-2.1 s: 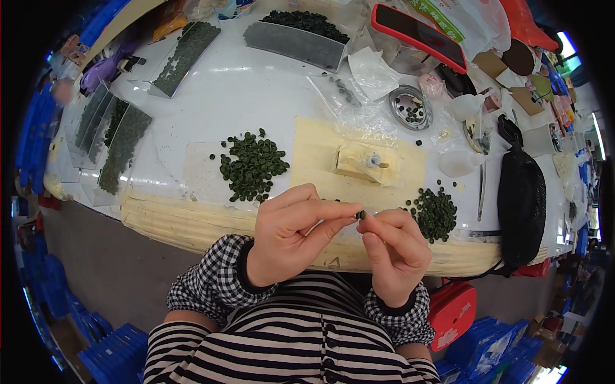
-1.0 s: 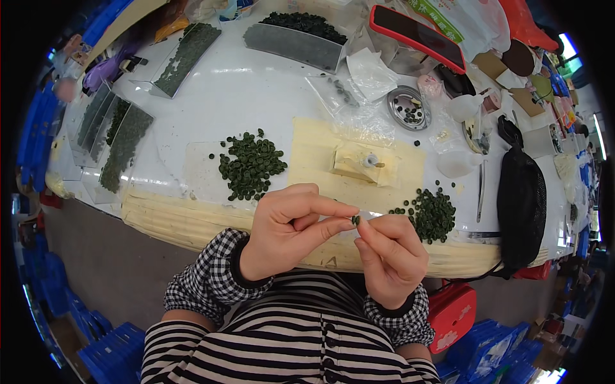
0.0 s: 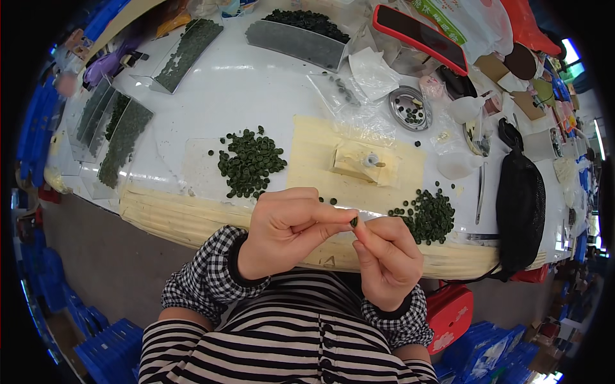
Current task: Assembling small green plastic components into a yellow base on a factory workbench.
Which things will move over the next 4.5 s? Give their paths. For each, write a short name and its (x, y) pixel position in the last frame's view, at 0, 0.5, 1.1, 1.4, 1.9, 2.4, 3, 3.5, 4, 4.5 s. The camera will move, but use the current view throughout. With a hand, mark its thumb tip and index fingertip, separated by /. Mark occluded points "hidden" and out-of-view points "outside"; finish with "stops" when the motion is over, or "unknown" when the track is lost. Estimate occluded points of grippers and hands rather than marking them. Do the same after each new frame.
small dark green button: (354, 222) (357, 219) (355, 219) (356, 219) (355, 223) (351, 213) (337, 200) stops
thin glue applicator needle: (379, 164) (379, 164) (379, 164) (379, 164) (379, 164) (379, 164) (387, 164) (370, 203) (369, 203) (376, 161)
left hand: (341, 229)/(353, 213) (344, 227)/(354, 211) (342, 225)/(354, 209) (342, 226)/(353, 210) (343, 229)/(353, 213) (339, 217)/(349, 201) (324, 202)/(344, 197) (326, 202)/(348, 198) (325, 205)/(345, 200) (330, 206)/(338, 185)

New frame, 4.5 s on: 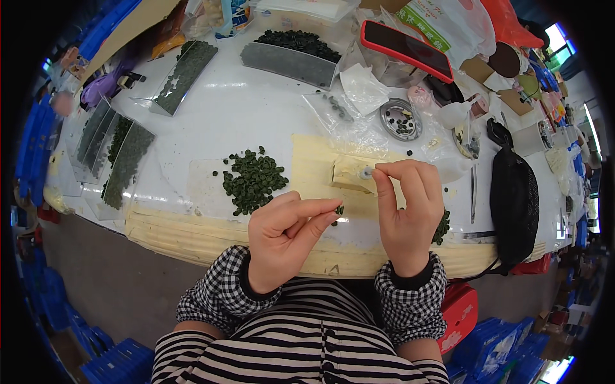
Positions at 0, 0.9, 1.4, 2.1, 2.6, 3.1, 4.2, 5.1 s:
small dark green button: (339, 210) (345, 214) (346, 215) (346, 216) (349, 220) (349, 221) (344, 212) (346, 214)
left hand: (331, 219)/(337, 199) (333, 222)/(341, 202) (335, 222)/(343, 202) (336, 223)/(343, 204) (339, 228)/(343, 208) (340, 228)/(343, 210) (336, 221)/(344, 201) (335, 223)/(342, 201)
right hand: (378, 174)/(385, 169) (350, 235)/(348, 211) (350, 237)/(349, 211) (351, 237)/(351, 212) (353, 235)/(353, 209) (353, 235)/(353, 209) (352, 238)/(351, 212) (351, 238)/(349, 214)

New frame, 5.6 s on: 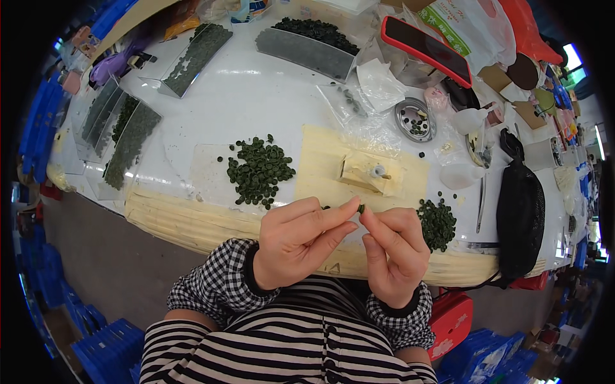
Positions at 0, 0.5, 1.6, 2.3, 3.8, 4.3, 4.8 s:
small dark green button: (361, 208) (362, 210) (357, 215) (368, 228) (353, 241) (354, 230) (352, 226)
left hand: (345, 225)/(357, 199) (335, 229)/(363, 201) (343, 223)/(352, 204) (354, 231)/(362, 220) (343, 241)/(353, 230) (346, 236)/(353, 218) (345, 233)/(351, 215)
right hand: (358, 236)/(362, 211) (360, 235)/(363, 211) (363, 235)/(364, 213) (371, 242)/(378, 223) (392, 242)/(402, 219) stops

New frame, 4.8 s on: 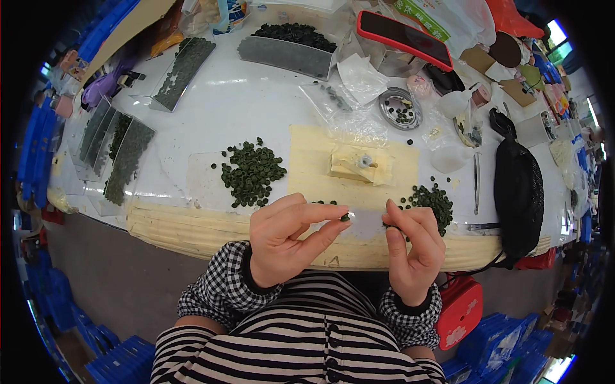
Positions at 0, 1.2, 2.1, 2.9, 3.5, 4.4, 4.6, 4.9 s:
small dark green button: (345, 217) (333, 211) (322, 206) (322, 203) (334, 215) (348, 187) (344, 184) (344, 190)
left hand: (339, 225)/(342, 206) (324, 214)/(338, 204) (320, 213)/(322, 209) (314, 210)/(327, 201) (334, 226)/(337, 212) (342, 197)/(348, 180) (341, 196)/(347, 177) (343, 201)/(351, 182)
right hand: (384, 229)/(390, 204) (414, 311)/(402, 325) (379, 305)/(383, 301) (380, 304)/(383, 301) (376, 309)/(379, 307) (388, 198)/(394, 182) (380, 180)/(384, 160) (378, 175)/(384, 158)

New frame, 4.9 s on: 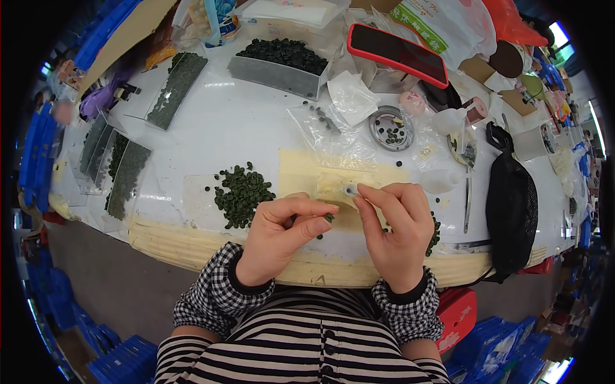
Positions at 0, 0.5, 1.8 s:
thin glue applicator needle: (357, 195) (356, 230) (374, 199)
right hand: (363, 202)/(368, 187) (356, 235)/(368, 223) (380, 202)/(389, 199)

